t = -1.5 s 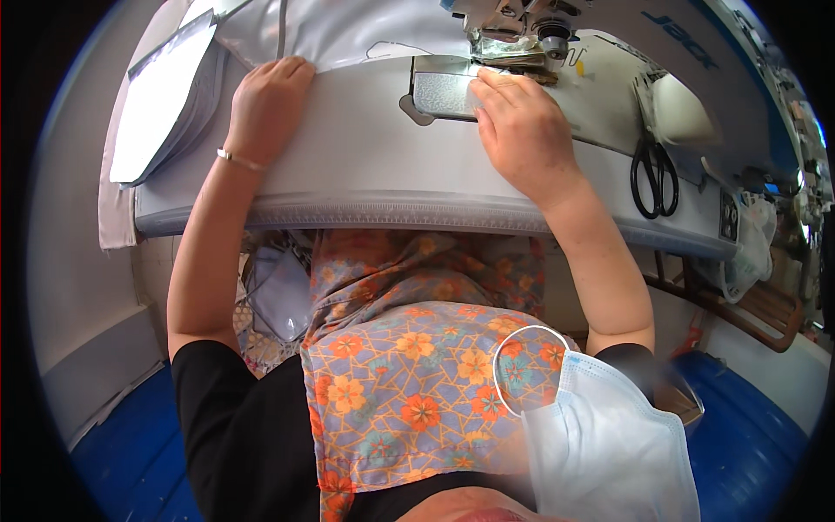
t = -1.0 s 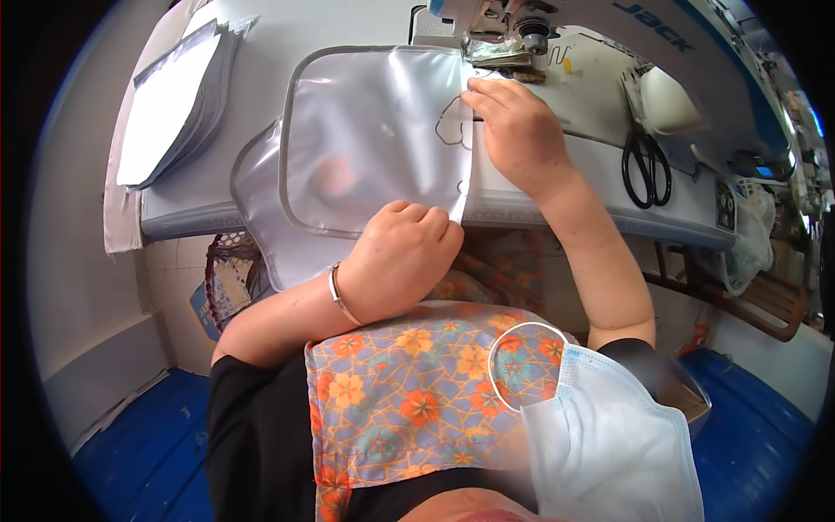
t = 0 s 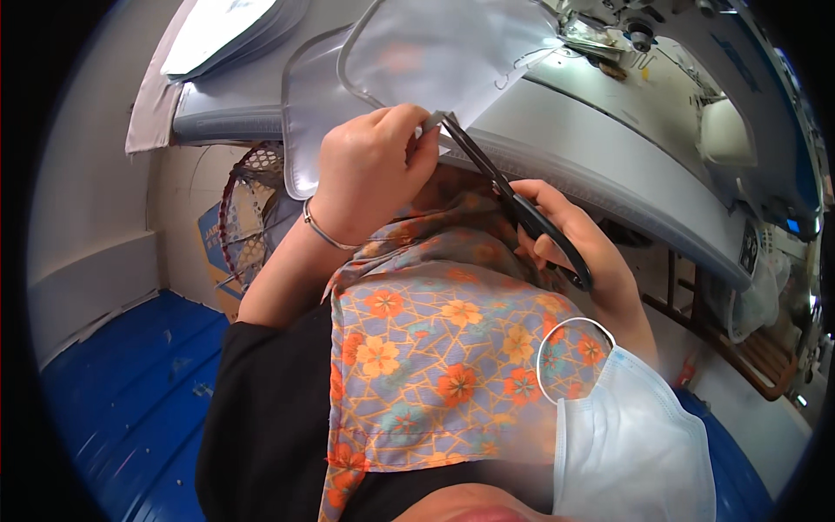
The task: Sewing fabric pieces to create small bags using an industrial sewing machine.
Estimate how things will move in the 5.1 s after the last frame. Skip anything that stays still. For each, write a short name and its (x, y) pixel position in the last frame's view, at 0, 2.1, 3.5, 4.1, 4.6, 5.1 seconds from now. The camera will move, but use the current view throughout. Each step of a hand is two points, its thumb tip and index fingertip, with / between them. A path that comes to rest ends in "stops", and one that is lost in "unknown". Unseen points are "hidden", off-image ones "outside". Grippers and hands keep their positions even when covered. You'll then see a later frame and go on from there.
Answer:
black scissors: (514, 201) (689, 170) stops
translucent gray-edged bag panel: (317, 111) hidden (312, 241) stops
translucent bag panel with orange spot: (437, 59) (488, 6) outside stops
translucent bag panel with puppy print: hidden hidden (222, 15) (450, 127) (446, 107) (449, 99)
left hand: (431, 131)/(420, 130) (535, 103)/(542, 90) outside (509, 85)/(529, 70) (522, 68)/(547, 51) (523, 57)/(545, 44)
right hand: (526, 244)/(502, 192) (575, 87)/(559, 66) (585, 85)/(574, 62) (525, 131)/(521, 88) (538, 115)/(532, 83) (562, 85)/(553, 64)

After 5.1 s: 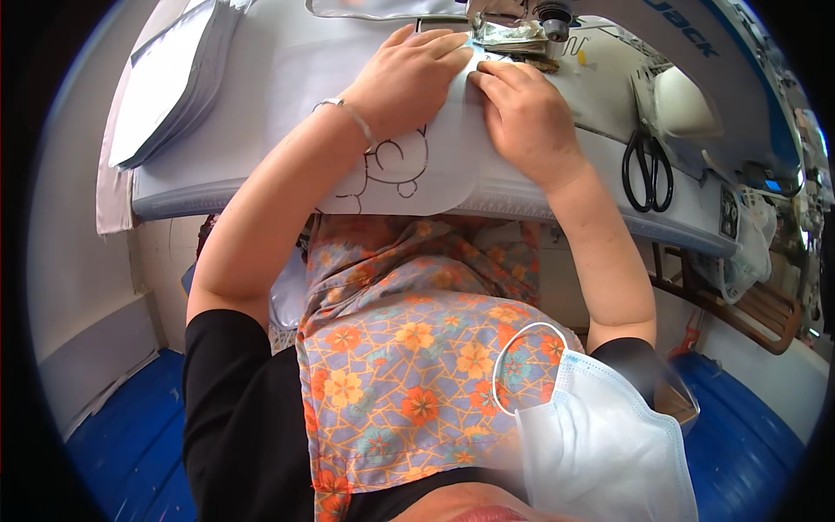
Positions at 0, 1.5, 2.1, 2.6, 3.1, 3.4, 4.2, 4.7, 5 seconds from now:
translucent bag panel with orange spot: (378, 8) (378, 8) (378, 8) (378, 8) (378, 8) (378, 8) (269, 15) (247, 179) (261, 187)
translucent bag panel with puppy print: (376, 137) (382, 65) (392, 54) (395, 30) (398, 56) (403, 40) (401, 19) (366, 107) (382, 115)
left hand: (444, 73)/(466, 53) (362, 141)/(376, 123) (418, 128)/(438, 101) (351, 94)/(367, 71) (445, 168)/(456, 149) (462, 147)/(473, 122) (340, 44)/(349, 32) (421, 202)/(426, 193) (455, 217)/(454, 210)
right hand: (490, 95)/(476, 74) (474, 100)/(470, 66) (490, 97)/(478, 76) (483, 94)/(476, 65) (494, 96)/(477, 74) (500, 96)/(482, 74) (489, 94)/(479, 68) (488, 94)/(470, 70) (505, 99)/(486, 77)

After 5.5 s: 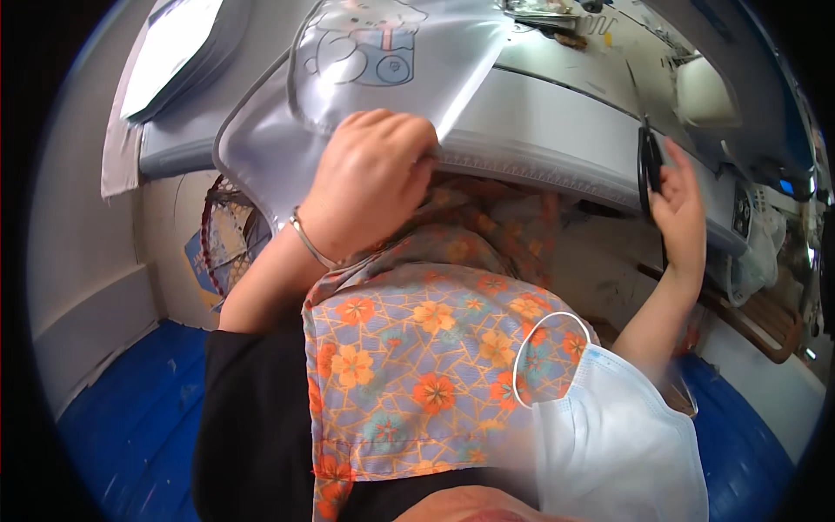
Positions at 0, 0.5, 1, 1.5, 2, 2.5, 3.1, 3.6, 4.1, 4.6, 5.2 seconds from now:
black scissors: (648, 154) (465, 203) (463, 205) (668, 144) (674, 140) stops
translucent bag panel with orange spot: (267, 146) (244, 157) (250, 155) (270, 233) (247, 233) stops
translucent bag panel with puppy print: (391, 63) (391, 47) (400, 56) (413, 67) (414, 63) (414, 51) (424, 9) outside outside stops
translucent bag panel with puppy and blue cup print: hidden hidden hidden hidden hidden hidden hidden hidden (179, 42) (146, 63) (405, 71)
left hand: (427, 162)/(426, 155) (385, 131)/(379, 125) (381, 148)/(375, 146) (283, 240)/(283, 237) (416, 118)/(406, 56) (473, 162)/(491, 129) (490, 85)/(500, 66) (489, 32)/(497, 7) (200, 45)/(195, 42) (99, 77)/(107, 70) (451, 113)/(456, 98)
right hand: (649, 187)/(662, 141) (463, 246)/(453, 187) (467, 229)/(463, 182) (675, 152)/(686, 128) (521, 56)/(498, 38) (527, 62)/(504, 42) (533, 65)/(513, 45) (535, 54)/(522, 34) (544, 62)/(528, 41) (541, 58)/(526, 39) (487, 116)/(480, 76)

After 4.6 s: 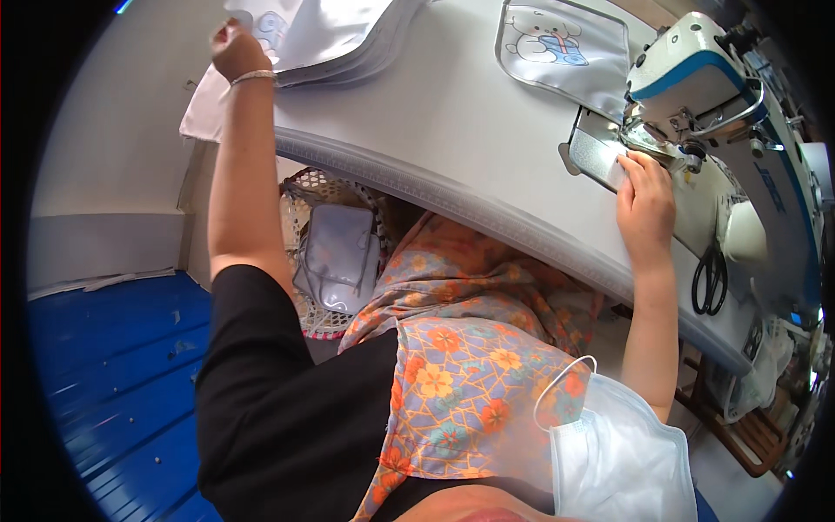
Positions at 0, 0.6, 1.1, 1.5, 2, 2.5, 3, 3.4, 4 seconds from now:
translucent bag panel with puppy and blue cup print: (280, 29) (530, 158) (505, 156) (510, 157) (533, 149) (543, 110) (541, 117) (538, 135) (559, 103)
left hand: (232, 13)/(240, 11) (557, 209)/(565, 198) (584, 157)/(608, 144) (590, 157)/(613, 144) (542, 226)/(571, 191) (492, 124)/(515, 115) (508, 165)/(524, 156) (557, 222)/(573, 209) (509, 123)/(533, 112)
right hand: (631, 177)/(624, 156) (579, 217)/(584, 182) (594, 202)/(596, 173) (606, 187)/(606, 164) (617, 189)/(612, 168) (604, 187)/(608, 163) (598, 185)/(606, 154) (610, 185)/(609, 163) (604, 184)/(609, 155)

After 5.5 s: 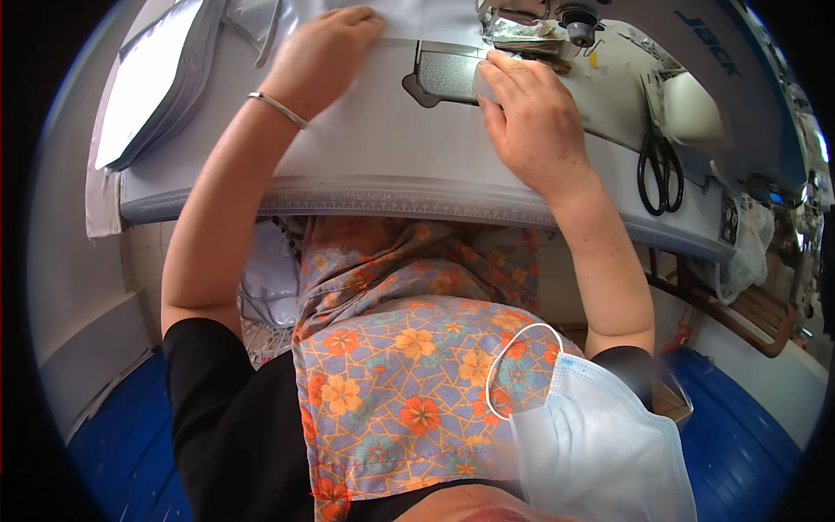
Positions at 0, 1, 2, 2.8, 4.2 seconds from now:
black scissors: (659, 158) (659, 158) (491, 257) (649, 179) (663, 171)
translucent bag panel with puppy print: (254, 26) (245, 196) (238, 200) (245, 268) hidden
translucent bag panel with puppy and blue cup print: (385, 21) (364, 110) (369, 81) (392, 101) (392, 27)
left hand: (366, 42)/(376, 30) (395, 237)/(404, 227) (358, 189)/(343, 192) (259, 262)/(261, 260) (455, 115)/(473, 99)
right hand: (488, 98)/(482, 65) (497, 96)/(482, 70) (503, 302)/(484, 213) (641, 191)/(653, 161) (509, 93)/(486, 72)

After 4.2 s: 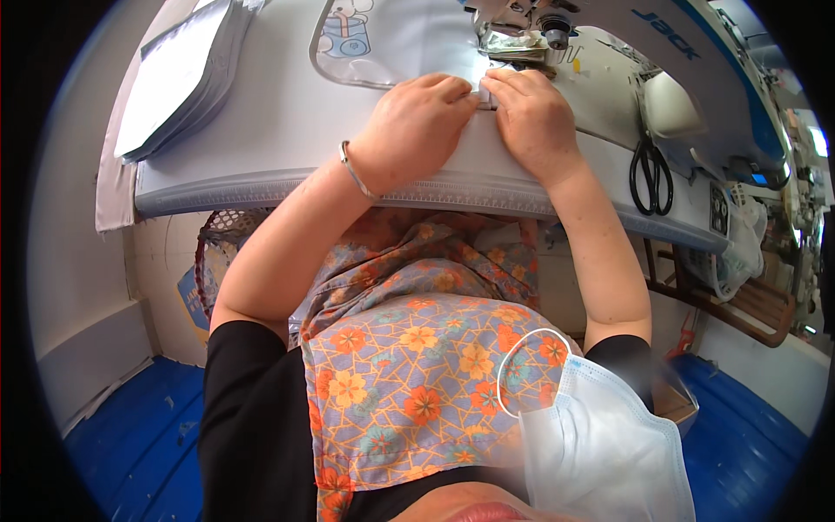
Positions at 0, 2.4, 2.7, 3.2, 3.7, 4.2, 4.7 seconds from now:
translucent bag panel with puppy and blue cup print: (398, 42) (388, 13) (388, 13) (388, 13) (388, 13) (388, 13) hidden
translucent bag panel with blue spot: hidden (401, 112) (386, 129) (371, 140) (371, 135) (381, 110) (391, 64)
left hand: (456, 120)/(472, 105) (431, 174)/(423, 160) (436, 152)/(442, 112) (449, 93)/(471, 65) (449, 78)/(473, 57) (414, 175)/(433, 133) (343, 114)/(372, 93)
right hand: (505, 100)/(483, 81) (512, 100)/(496, 78) (488, 118)/(467, 96) (485, 111)/(468, 82) (489, 99)/(474, 70) (498, 102)/(482, 84) (497, 103)/(483, 84)

